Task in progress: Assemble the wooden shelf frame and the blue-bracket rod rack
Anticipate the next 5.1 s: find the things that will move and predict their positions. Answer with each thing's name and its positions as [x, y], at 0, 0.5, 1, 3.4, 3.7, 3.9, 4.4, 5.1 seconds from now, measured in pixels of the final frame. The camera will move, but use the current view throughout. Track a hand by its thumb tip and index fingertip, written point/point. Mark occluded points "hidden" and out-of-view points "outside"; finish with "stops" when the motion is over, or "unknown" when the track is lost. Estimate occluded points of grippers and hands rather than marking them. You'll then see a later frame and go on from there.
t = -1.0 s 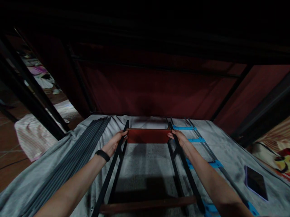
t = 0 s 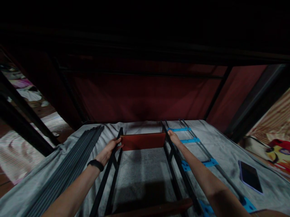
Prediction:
right hand: [167, 132]/[169, 135] [166, 131]/[168, 135] [165, 129]/[166, 129] [124, 140]/[118, 141] stops

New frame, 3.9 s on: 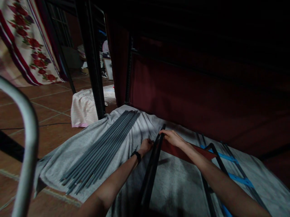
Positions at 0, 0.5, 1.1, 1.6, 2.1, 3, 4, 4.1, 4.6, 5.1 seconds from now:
left hand: [153, 144]/[152, 145] [154, 145]/[154, 144] [154, 144]/[153, 145] [156, 144]/[154, 144] [156, 143]/[154, 145] [155, 144]/[154, 145] [143, 158]/[144, 157] [138, 166]/[139, 165] outside/[136, 208] outside/[150, 216]
right hand: [165, 137]/[158, 134] [165, 136]/[158, 134] [166, 136]/[158, 134] [166, 136]/[159, 133] [166, 136]/[158, 133] [166, 136]/[159, 133] [164, 136]/[157, 132] [164, 136]/[158, 130] [174, 143]/[171, 134] [178, 141]/[174, 138]

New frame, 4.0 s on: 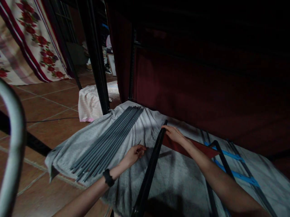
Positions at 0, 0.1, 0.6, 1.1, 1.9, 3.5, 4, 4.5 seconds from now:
left hand: [145, 152]/[146, 152] [140, 160]/[141, 158] outside/[138, 197] outside/[151, 205] [145, 216]/[148, 207] [147, 198]/[152, 184] [138, 145]/[139, 145] unknown
right hand: [167, 132]/[160, 128] [167, 132]/[160, 125] [176, 138]/[174, 130] [181, 137]/[177, 134] [186, 139]/[183, 130] outside unknown

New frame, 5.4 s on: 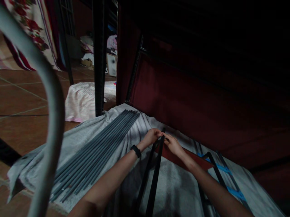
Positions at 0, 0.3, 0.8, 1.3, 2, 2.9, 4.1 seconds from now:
wooden shelf with black metal frame: [181, 190] [178, 188] [173, 184] [171, 185] stops
right hand: [164, 140]/[160, 133] [165, 140]/[162, 132] [164, 140]/[162, 139] stops

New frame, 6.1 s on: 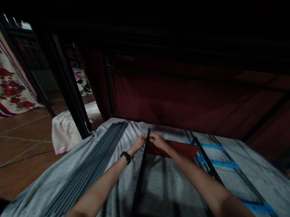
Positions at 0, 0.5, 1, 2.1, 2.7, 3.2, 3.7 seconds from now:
wooden shelf with black metal frame: [172, 181] [171, 181] [171, 186] [174, 190] [189, 156] [192, 169] [199, 191]
left hand: [148, 135]/[146, 139] [148, 136]/[145, 140] [149, 137]/[146, 140] [154, 136]/[152, 139] [152, 94]/[150, 98] [131, 145]/[137, 136] [131, 171]/[136, 161]
right hand: [151, 140]/[148, 139] [150, 140]/[149, 140] [153, 139]/[150, 134] [200, 145]/[199, 147] [243, 106]/[243, 109] [259, 154]/[243, 146] [282, 187]/[269, 180]

